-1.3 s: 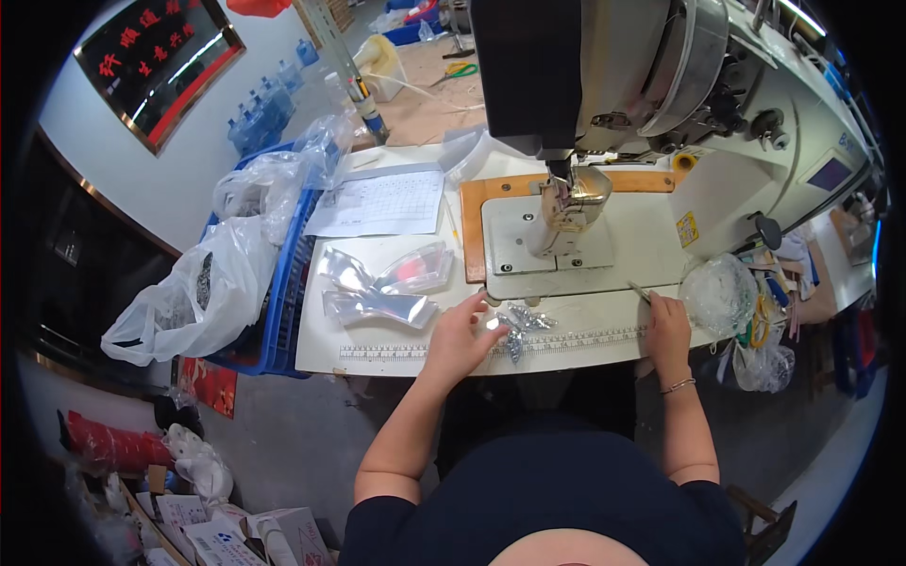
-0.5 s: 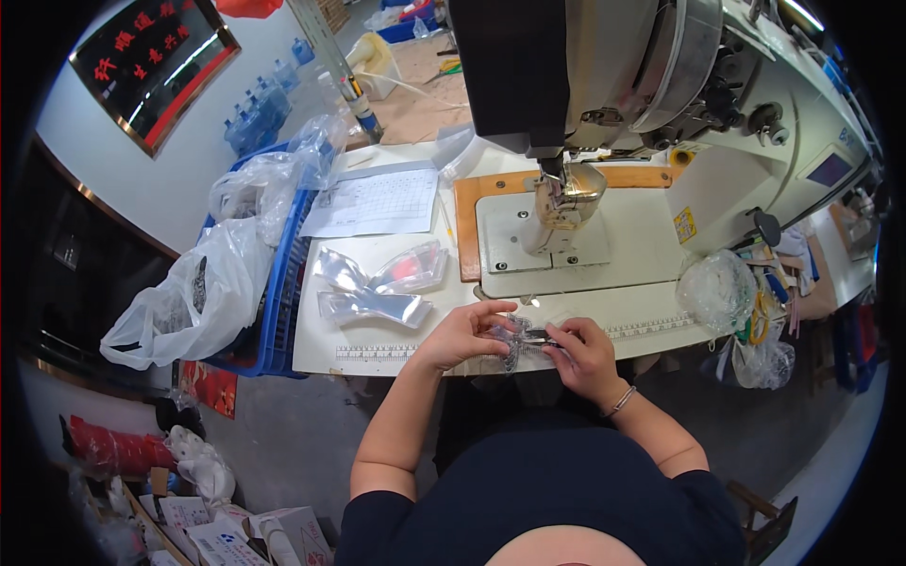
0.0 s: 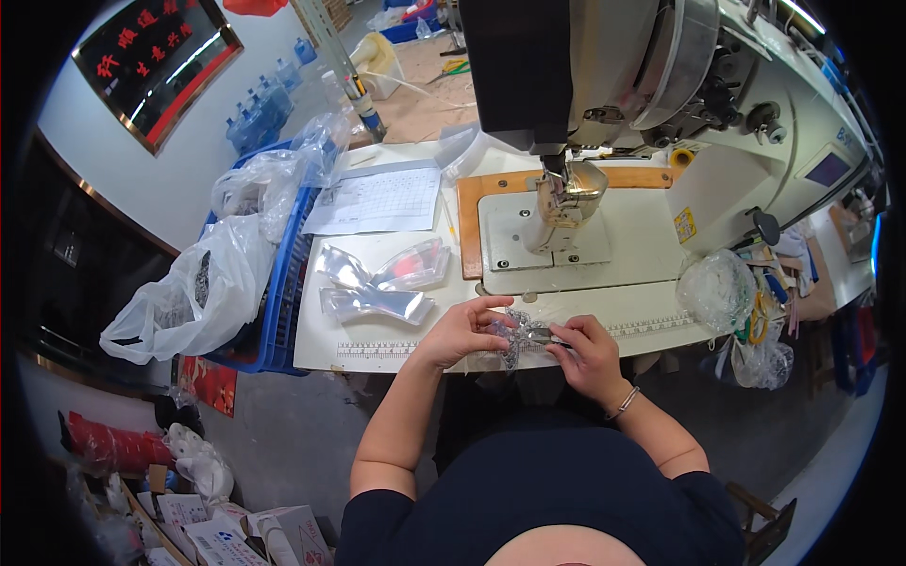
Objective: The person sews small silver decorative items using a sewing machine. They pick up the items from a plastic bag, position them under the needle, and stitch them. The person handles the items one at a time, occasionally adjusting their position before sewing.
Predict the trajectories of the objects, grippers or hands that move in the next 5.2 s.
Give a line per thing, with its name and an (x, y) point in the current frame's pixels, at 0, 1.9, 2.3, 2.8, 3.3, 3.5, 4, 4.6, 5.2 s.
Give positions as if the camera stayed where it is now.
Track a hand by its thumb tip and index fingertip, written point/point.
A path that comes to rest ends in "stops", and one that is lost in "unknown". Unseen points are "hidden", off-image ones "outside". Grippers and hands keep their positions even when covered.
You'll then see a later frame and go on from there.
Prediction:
thread snips with green-blue handle: (549, 340) (628, 303) stops
silver rhinestone applique on clear strip: (515, 337) (512, 307) (521, 334) (529, 319) (525, 326) stops
left hand: (505, 347)/(512, 303) (502, 345)/(512, 331) (500, 346)/(493, 314) (501, 326)/(492, 299) (525, 369)/(507, 318) (523, 372)/(503, 331) (512, 371)/(488, 326) (499, 376)/(482, 354) (495, 375)/(472, 353)
right hand: (553, 348)/(555, 329) (529, 329)/(517, 304) (549, 331)/(528, 313) (563, 333)/(562, 293) (535, 361)/(548, 312) (538, 359)/(547, 315) (571, 321)/(559, 296) (578, 316)/(570, 296) (519, 351)/(518, 315)

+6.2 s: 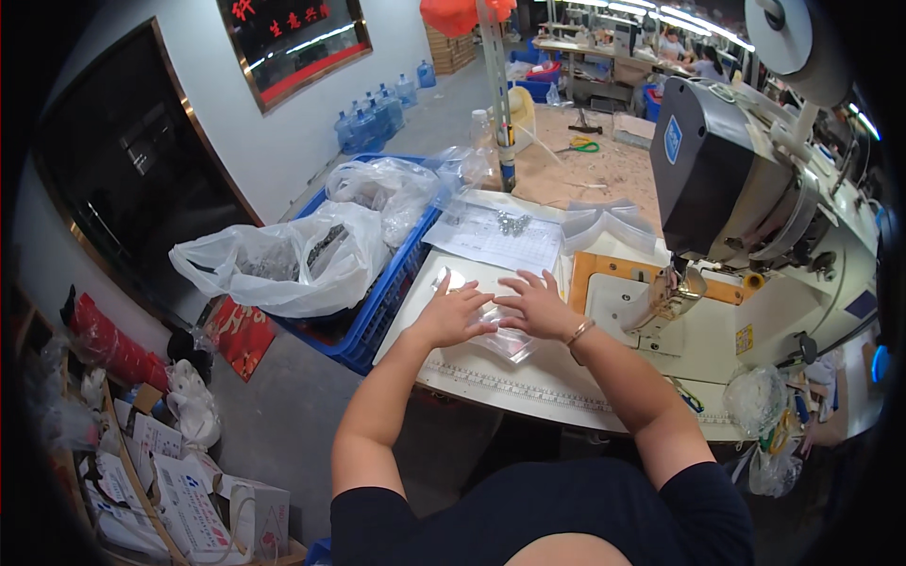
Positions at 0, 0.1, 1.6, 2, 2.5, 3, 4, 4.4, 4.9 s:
stack of clear plastic strips: (488, 320) (492, 323) (493, 314) (496, 311) (499, 304) (500, 304) (501, 315) (534, 324) (534, 324)
single clear plastic strip: hidden hidden hidden hidden hidden hidden (649, 399) (608, 419) (596, 384)
left hand: (494, 330)/(486, 304) (494, 333)/(479, 314) (524, 360)/(500, 328) (516, 352)/(498, 324) (490, 305)/(493, 285) (495, 308)/(496, 289) (457, 327)/(434, 295) (562, 421)/(575, 385) (511, 257)/(509, 248)
right hand: (503, 323)/(498, 294) (511, 320)/(515, 287) (502, 315)/(517, 298) (504, 309)/(519, 299) (504, 307)/(514, 299) (505, 306)/(513, 299) (666, 367)/(659, 366) (647, 391)/(643, 392) (627, 376)/(632, 374)

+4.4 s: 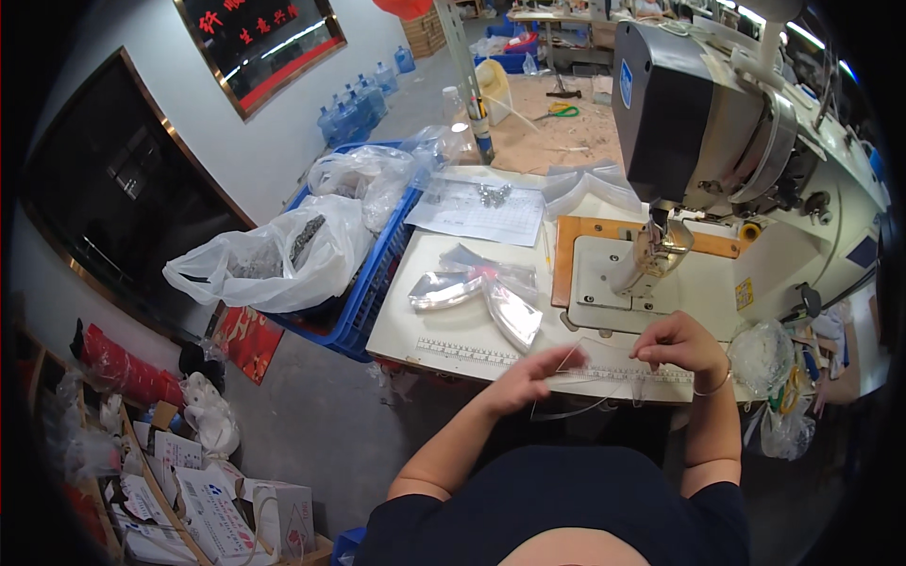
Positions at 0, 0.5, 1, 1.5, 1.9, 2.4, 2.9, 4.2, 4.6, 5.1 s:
silver rhinestone applique on clear strip: (493, 195) (493, 195) (499, 191) (492, 188) (492, 259) (500, 264) (494, 269) (467, 208) stops
single clear plastic strip: (602, 385) (592, 349) (585, 344) (581, 336) (526, 218) (516, 222) (517, 225) (616, 346) (608, 355) (602, 354)
left hand: (554, 390)/(568, 351) (494, 226)/(492, 218) (505, 203)/(499, 189) (493, 186)/(491, 171) (491, 259)/(485, 239) (505, 268)/(492, 245) (505, 274)/(488, 250) (585, 320)/(592, 320) (578, 330)/(574, 331) (571, 331)/(571, 326)
right hand: (642, 354)/(639, 355) (624, 340)/(630, 337) (627, 338)/(633, 336) (591, 291)/(601, 264) (554, 243)/(551, 245) (552, 251)/(543, 243) (549, 259)/(544, 247) (666, 333)/(659, 339) (652, 342)/(649, 345) (649, 343)/(650, 339)

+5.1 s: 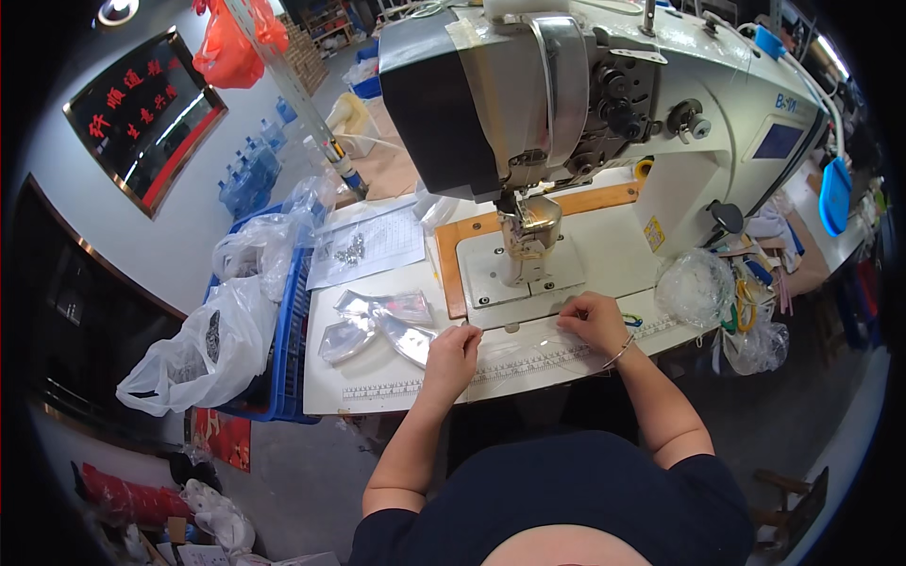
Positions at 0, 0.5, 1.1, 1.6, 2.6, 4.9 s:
single clear plastic strip: (521, 347) (541, 343) stops
bunch of silver rhinestone appliques: hidden hidden hidden hidden (248, 336) (605, 248)
left hand: (477, 337)/(476, 332) (531, 373)/(519, 329) (475, 352)/(445, 313) (242, 300)/(238, 295) (256, 317)/(249, 292) (482, 218)/(481, 207)
right hand: (565, 320)/(565, 315) (564, 319)/(565, 313) (611, 310)/(610, 298) (613, 315)/(613, 304) (279, 365)/(273, 362) (626, 284)/(626, 275)

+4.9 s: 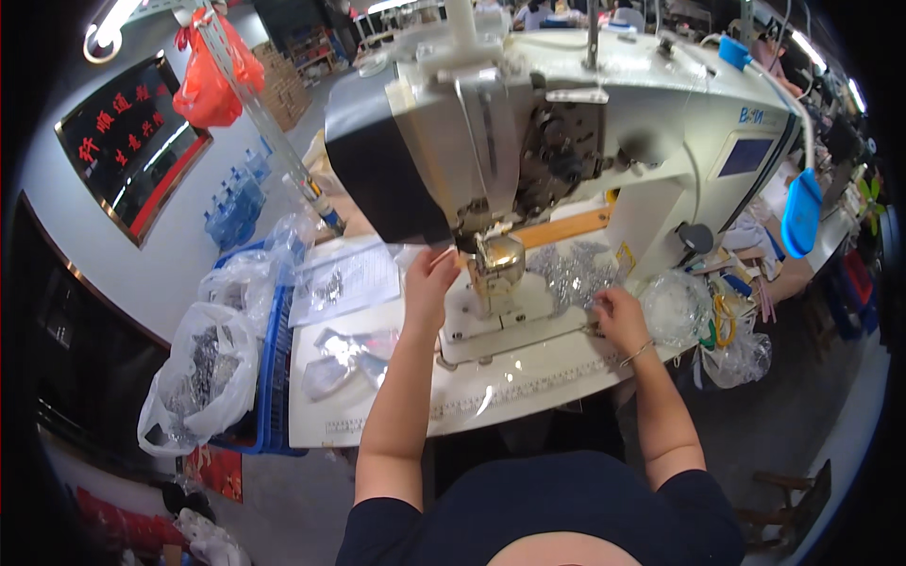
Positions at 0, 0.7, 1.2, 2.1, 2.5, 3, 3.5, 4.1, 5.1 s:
single clear plastic strip: (524, 382) (524, 382) (520, 375) (500, 400) (505, 365) stops
silver rhinestone applique: hidden (586, 250) (571, 316) (633, 330) (608, 378) (512, 393) (525, 387) stops
left hand: (449, 255)/(448, 244) (528, 429)/(512, 383) (509, 380)/(502, 350) (487, 397)/(501, 387) (525, 400)/(552, 404) (505, 405)/(503, 392) (512, 389)/(502, 373) stops
right hand: (598, 310)/(598, 301) (597, 241)/(597, 232) (586, 318)/(581, 308) (650, 330)/(644, 303) (610, 381)/(594, 363) (539, 391)/(528, 369) (546, 379)/(554, 380) stops

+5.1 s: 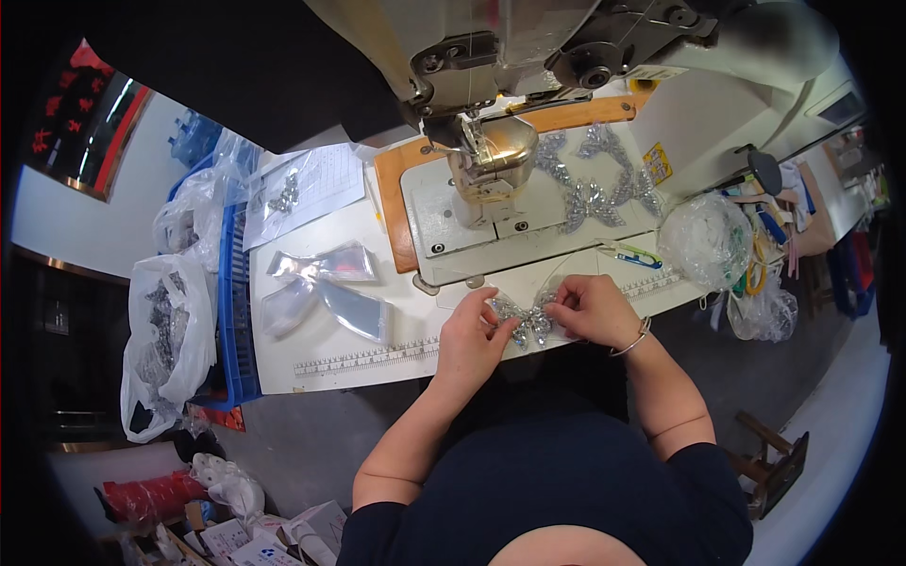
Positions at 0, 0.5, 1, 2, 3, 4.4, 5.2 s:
single clear plastic strip: (521, 291) (521, 291) (521, 291) (521, 291) (521, 291) (514, 310) (511, 312)
left hand: (513, 322)/(497, 296) (516, 347)/(519, 320) (521, 347)/(520, 320) (526, 363)/(527, 321) (526, 367)/(532, 311) (510, 334)/(514, 317) (500, 333)/(513, 317)
right hand: (549, 310)/(562, 313) (552, 309)/(564, 297) (556, 310)/(555, 299) (558, 369)/(544, 312) (581, 342)/(574, 324) (538, 320)/(538, 307) (527, 321)/(546, 283)

